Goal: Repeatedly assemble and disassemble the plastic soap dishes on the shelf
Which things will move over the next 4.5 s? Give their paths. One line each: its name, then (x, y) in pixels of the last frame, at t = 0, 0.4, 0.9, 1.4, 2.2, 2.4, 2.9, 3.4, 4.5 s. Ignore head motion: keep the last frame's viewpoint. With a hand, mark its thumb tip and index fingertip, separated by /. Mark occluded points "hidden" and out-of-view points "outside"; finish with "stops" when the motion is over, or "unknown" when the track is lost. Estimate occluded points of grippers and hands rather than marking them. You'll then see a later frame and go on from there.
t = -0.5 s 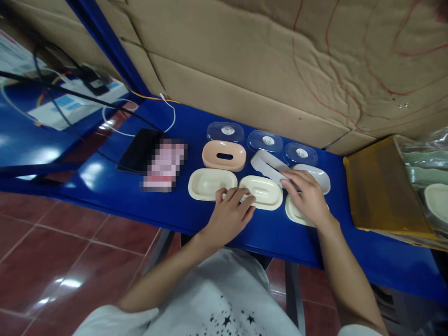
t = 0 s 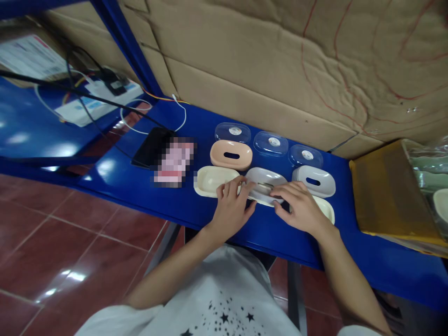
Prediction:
clear soap dish lid: (271, 144) (271, 144) (271, 144) (271, 143) (276, 182) (271, 182) (269, 183) (268, 182) hidden
left hand: (253, 199)/(254, 184) (253, 199)/(253, 188) (218, 196)/(220, 183) (220, 196)/(223, 183) (251, 212)/(256, 203) (250, 212)/(253, 207) (251, 214)/(253, 210) (251, 214)/(252, 209) (216, 193)/(207, 163)
right hand: (275, 201)/(270, 197) (268, 205)/(264, 199) (265, 190)/(258, 181) (273, 156)/(271, 138) (277, 202)/(281, 169) (273, 202)/(273, 173) (271, 201)/(270, 173) (272, 199)/(268, 171) (239, 167)/(232, 164)

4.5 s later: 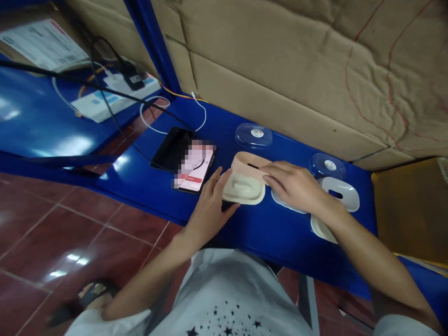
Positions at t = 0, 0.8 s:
peach slotted soap dish insert: (252, 167) (246, 185)
left hand: (235, 200)/(231, 171) (236, 200)/(239, 180)
right hand: (265, 178)/(255, 173) (254, 203)/(247, 200)

